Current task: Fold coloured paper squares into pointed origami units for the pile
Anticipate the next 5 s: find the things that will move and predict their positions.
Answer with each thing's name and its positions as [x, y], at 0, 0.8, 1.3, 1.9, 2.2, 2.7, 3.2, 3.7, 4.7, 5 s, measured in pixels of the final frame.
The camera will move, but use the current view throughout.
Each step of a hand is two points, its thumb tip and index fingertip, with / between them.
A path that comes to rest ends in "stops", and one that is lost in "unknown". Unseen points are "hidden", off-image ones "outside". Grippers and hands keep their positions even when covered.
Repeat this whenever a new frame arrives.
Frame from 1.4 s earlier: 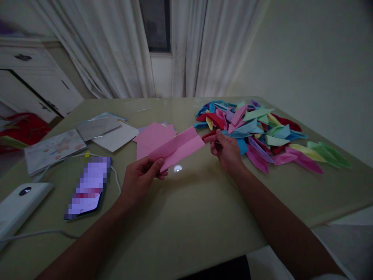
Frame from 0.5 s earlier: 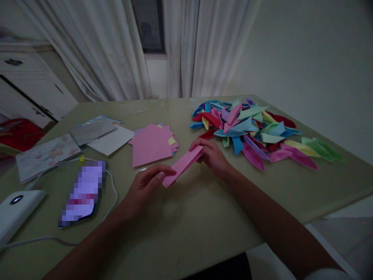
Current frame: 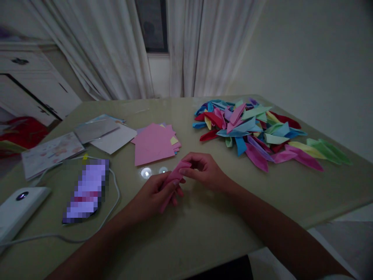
pink origami paper: [175, 179] [187, 155] [180, 158] [175, 159] [178, 157] [174, 159] [174, 164] [174, 165] [177, 164] [180, 172]
left hand: [181, 180]/[182, 186] [174, 173]/[165, 152] [172, 169]/[171, 159] [161, 159]/[165, 162] [165, 167]/[168, 159] [167, 170]/[167, 167] [173, 180]/[171, 170] [175, 180]/[172, 170] [174, 180]/[174, 167] [179, 186]/[177, 176]
right hand: [178, 171]/[180, 170] [201, 140]/[201, 137] [192, 147]/[193, 144] [184, 158]/[189, 143] [181, 169]/[180, 151] [182, 176]/[182, 175] [177, 179]/[181, 178] [179, 178]/[181, 174] [185, 175]/[187, 164] [188, 161]/[188, 153]

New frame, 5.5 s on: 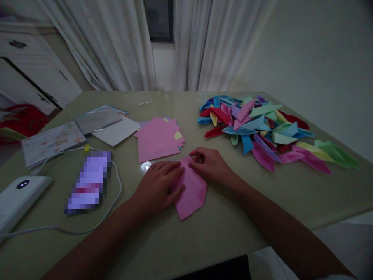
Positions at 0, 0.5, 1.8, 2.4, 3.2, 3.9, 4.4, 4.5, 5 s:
left hand: [182, 185]/[186, 170] [183, 186]/[186, 169] [182, 185]/[187, 166] [182, 186]/[186, 168] [172, 170]/[168, 161] [171, 166]/[168, 159] [172, 169]/[174, 167] [172, 170]/[175, 169] [169, 169]/[177, 170]
right hand: [190, 163]/[189, 158] [191, 168]/[187, 169] [192, 171]/[186, 168] [201, 170]/[198, 173] [191, 167]/[200, 165] [187, 172]/[175, 163] stops

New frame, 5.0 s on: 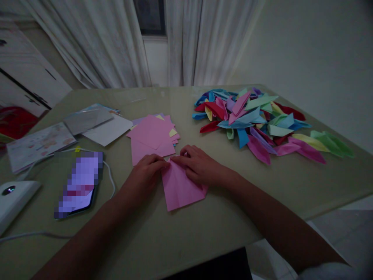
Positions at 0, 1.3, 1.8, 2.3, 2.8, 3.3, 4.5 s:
pink origami paper: [182, 185] [183, 185] [182, 185] [182, 185] [175, 181] [178, 181] [175, 196]
left hand: [164, 167]/[172, 167] [161, 170]/[171, 167] [163, 175]/[171, 172] [170, 174]/[167, 169] [166, 169]/[158, 160] [163, 165]/[160, 156] [168, 177]/[177, 169]
right hand: [183, 168]/[170, 159] [184, 168]/[171, 158] [182, 169]/[170, 159] [182, 164]/[182, 161] [182, 166]/[184, 164] [179, 170]/[184, 170] [183, 167]/[179, 159]

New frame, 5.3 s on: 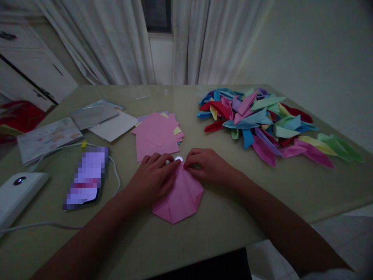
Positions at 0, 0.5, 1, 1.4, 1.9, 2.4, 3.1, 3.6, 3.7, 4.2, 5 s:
pink origami paper: [180, 194] [180, 195] [179, 195] [179, 194] [178, 195] [179, 194] [180, 188] [191, 178] [192, 174] [186, 172] [186, 183]
left hand: [172, 175]/[180, 163] [172, 175]/[182, 163] [173, 175]/[184, 164] [173, 175]/[183, 164] [173, 175]/[183, 165] [172, 176]/[183, 162] [165, 154]/[169, 153] [174, 165]/[175, 162] [175, 163]/[174, 163] [175, 164]/[171, 166] [177, 170]/[171, 166]
right hand: [188, 169]/[184, 170] [188, 170]/[184, 171] [186, 169]/[184, 170] [187, 170]/[183, 170] [188, 169]/[185, 169] [192, 171]/[195, 175] [187, 166]/[189, 164] [190, 158]/[189, 158] [189, 157]/[187, 159] [189, 154]/[197, 160] [190, 174]/[192, 165]

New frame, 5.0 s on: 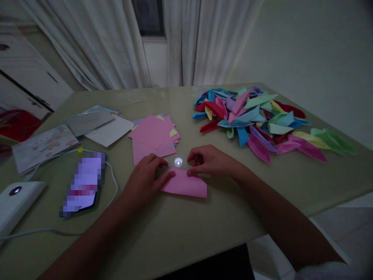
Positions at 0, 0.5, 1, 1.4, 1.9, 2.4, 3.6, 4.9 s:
pink origami paper: [184, 184] [184, 187] [174, 157] [174, 159] [178, 159] [181, 152] [182, 148] [173, 141]
left hand: [174, 171]/[168, 168] [174, 171]/[167, 175] [162, 155]/[158, 156] [163, 156]/[159, 156] [171, 161]/[169, 163] [173, 161]/[171, 164] [166, 161]/[159, 146] [175, 164]/[168, 163]
right hand: [187, 174]/[189, 165] [185, 164]/[191, 165] [185, 153]/[187, 154] [186, 150]/[183, 149] [189, 145]/[187, 145] [191, 139]/[194, 151] [192, 137]/[199, 148] [178, 161]/[179, 162]

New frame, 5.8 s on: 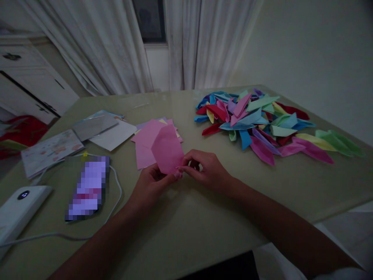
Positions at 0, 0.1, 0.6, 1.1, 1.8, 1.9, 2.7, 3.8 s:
pink origami paper: [168, 150] [167, 151] [166, 152] [167, 153] [168, 165] [167, 171] [184, 190] [180, 193]
left hand: [185, 175]/[180, 170] [185, 176]/[180, 171] [184, 177]/[179, 173] [185, 177]/[179, 172] [172, 164]/[170, 165] [166, 160]/[166, 163] [175, 165]/[175, 171] [173, 166]/[173, 172]
right hand: [178, 168]/[182, 168] [178, 170]/[182, 167] [176, 169]/[184, 169] [176, 165]/[186, 171] [177, 171]/[187, 176] [177, 173]/[186, 178] [179, 170]/[175, 170] [174, 176]/[177, 170]

